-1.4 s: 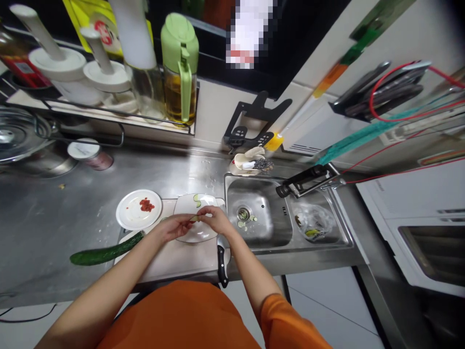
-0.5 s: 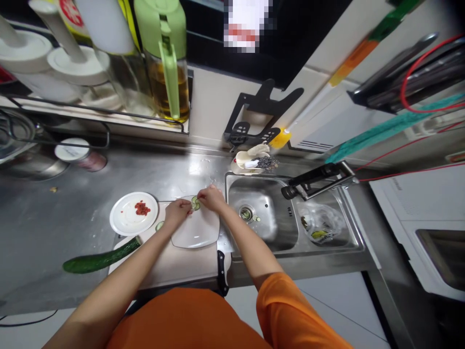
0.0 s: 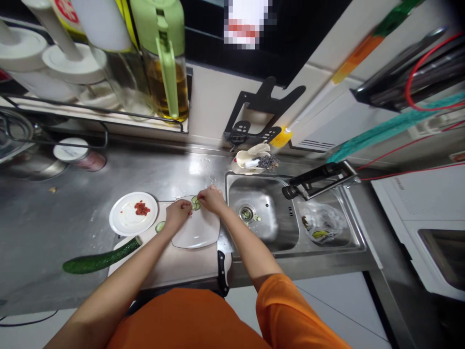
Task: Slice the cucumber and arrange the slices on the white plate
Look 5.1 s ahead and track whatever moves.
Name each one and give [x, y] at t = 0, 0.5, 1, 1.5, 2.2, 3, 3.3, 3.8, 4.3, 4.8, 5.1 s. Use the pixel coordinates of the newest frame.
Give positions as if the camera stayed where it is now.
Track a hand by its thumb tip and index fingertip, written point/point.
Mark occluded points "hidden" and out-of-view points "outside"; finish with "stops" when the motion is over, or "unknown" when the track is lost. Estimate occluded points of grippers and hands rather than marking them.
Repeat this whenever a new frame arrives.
thin cucumber slice: hidden hidden hidden hidden [161, 227] [175, 232] [184, 231] [197, 232] [208, 223] [210, 220] [211, 219]
left hand: [190, 206]/[191, 205] [190, 206]/[191, 205] [190, 205]/[191, 205] [177, 206]/[178, 205] [159, 228]/[157, 226] [174, 232]/[170, 234] [184, 227]/[182, 229] [197, 229]/[199, 227] [203, 225]/[203, 224] [205, 220]/[206, 221] [205, 220]/[206, 219]
right hand: [200, 199]/[197, 200] [200, 199]/[198, 200] [201, 198]/[199, 201] [207, 204]/[204, 205] [192, 241]/[190, 243] [183, 233]/[181, 226] [189, 227]/[187, 228] [201, 229]/[200, 230] [216, 220]/[213, 220] [216, 214]/[214, 215] [215, 215]/[215, 215]

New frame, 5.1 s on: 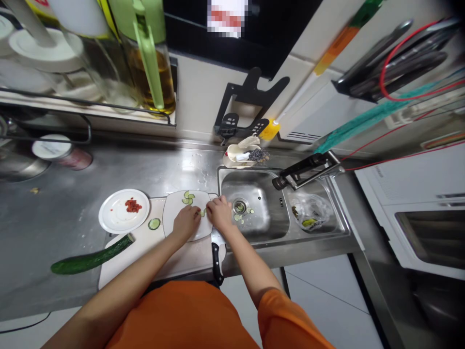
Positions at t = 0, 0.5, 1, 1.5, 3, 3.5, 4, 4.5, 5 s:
thin cucumber slice: hidden hidden hidden hidden [181, 222] [196, 222] [204, 211] stops
left hand: [198, 214]/[199, 213] [199, 214]/[200, 216] [199, 214]/[200, 215] [157, 220]/[160, 214] [178, 218]/[178, 221] [196, 221]/[194, 218] [199, 210]/[201, 209] stops
right hand: [208, 208]/[208, 209] [209, 222]/[207, 209] [210, 221]/[208, 209] [205, 226]/[205, 217] [187, 222]/[184, 222] [200, 224]/[198, 225] [210, 215]/[208, 213] stops

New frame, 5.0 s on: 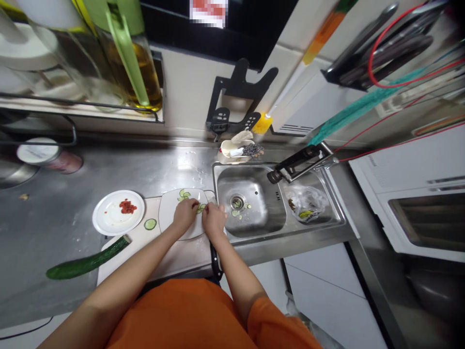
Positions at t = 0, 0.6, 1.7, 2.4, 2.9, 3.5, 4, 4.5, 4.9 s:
thin cucumber slice: [150, 224] [150, 224] [150, 224] [153, 222] [173, 222] [183, 224] [186, 228] stops
left hand: [197, 204]/[199, 205] [197, 204]/[198, 206] [145, 225]/[147, 221] [147, 225]/[151, 226] [171, 222]/[172, 222] [181, 219]/[181, 217] [181, 223]/[182, 222] stops
right hand: [206, 209]/[206, 209] [205, 209]/[204, 212] [193, 230]/[192, 232] [186, 232]/[184, 233] [177, 222]/[175, 222] [189, 224]/[186, 225] [190, 229]/[191, 226] [190, 229]/[189, 230] [186, 239]/[185, 237]

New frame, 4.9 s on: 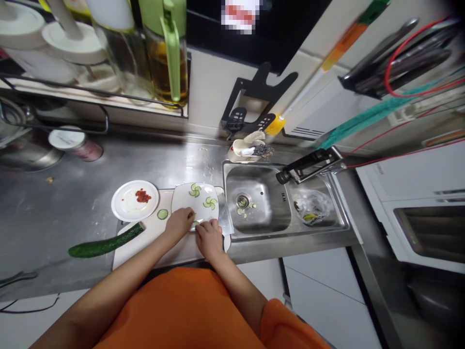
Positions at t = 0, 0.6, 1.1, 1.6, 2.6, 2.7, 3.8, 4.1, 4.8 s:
thin cucumber slice: [162, 213] [162, 213] [162, 213] [163, 214] [180, 218] [182, 217] [194, 220] stops
left hand: [193, 215]/[192, 217] [188, 212]/[189, 212] [158, 214]/[162, 207] [159, 215]/[164, 207] [177, 217]/[177, 218] [181, 217]/[181, 216] [190, 223]/[189, 221] [191, 223]/[191, 223] [190, 224]/[191, 224]
right hand: [197, 230]/[196, 229] [198, 230]/[197, 229] [198, 228]/[197, 228] [196, 229]/[196, 229] [185, 217]/[183, 212] [186, 215]/[183, 212] [200, 216]/[197, 216] stops

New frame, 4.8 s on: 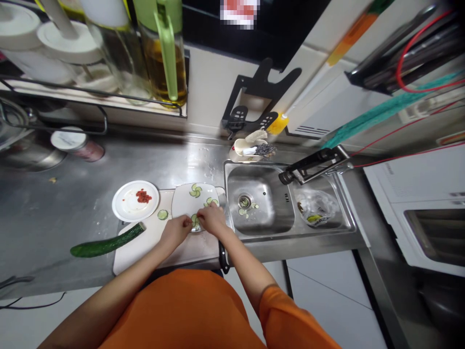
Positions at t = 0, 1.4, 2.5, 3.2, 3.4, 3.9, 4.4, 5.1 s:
thin cucumber slice: [163, 214] [163, 214] [174, 214] [180, 209] stops
left hand: [190, 224]/[191, 225] [159, 215]/[161, 209] [172, 216]/[171, 216] [178, 210]/[180, 205] [176, 211]/[176, 208] [174, 208]/[176, 207] stops
right hand: [200, 216]/[198, 218] [204, 223]/[203, 225] [180, 214]/[176, 212] [187, 208]/[184, 208] [189, 205]/[186, 204] [187, 201]/[185, 203] [187, 202]/[186, 204] [190, 208]/[185, 208]

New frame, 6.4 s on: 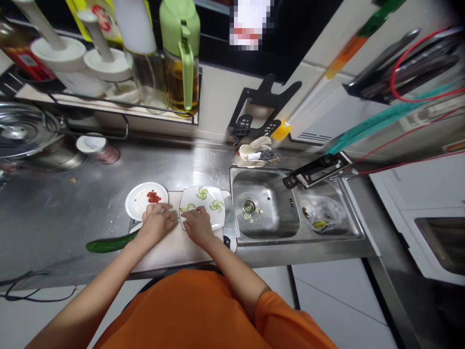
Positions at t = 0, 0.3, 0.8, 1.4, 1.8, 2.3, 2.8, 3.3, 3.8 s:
thin cucumber slice: [177, 217] [181, 219] [187, 219] [188, 208] stops
left hand: [174, 220]/[172, 220] [179, 219]/[177, 220] [187, 216]/[186, 212] [184, 205]/[184, 204] [184, 204]/[186, 203] [185, 203]/[187, 203] [186, 202]/[187, 202] [185, 201]/[186, 201] [142, 200]/[141, 199]
right hand: [186, 222]/[182, 217] [184, 219]/[182, 220] [192, 218]/[190, 219] [194, 211]/[193, 208] [194, 209]/[194, 207] [194, 209]/[193, 210] [194, 207]/[191, 211] [194, 208]/[190, 211] [198, 217]/[193, 220]

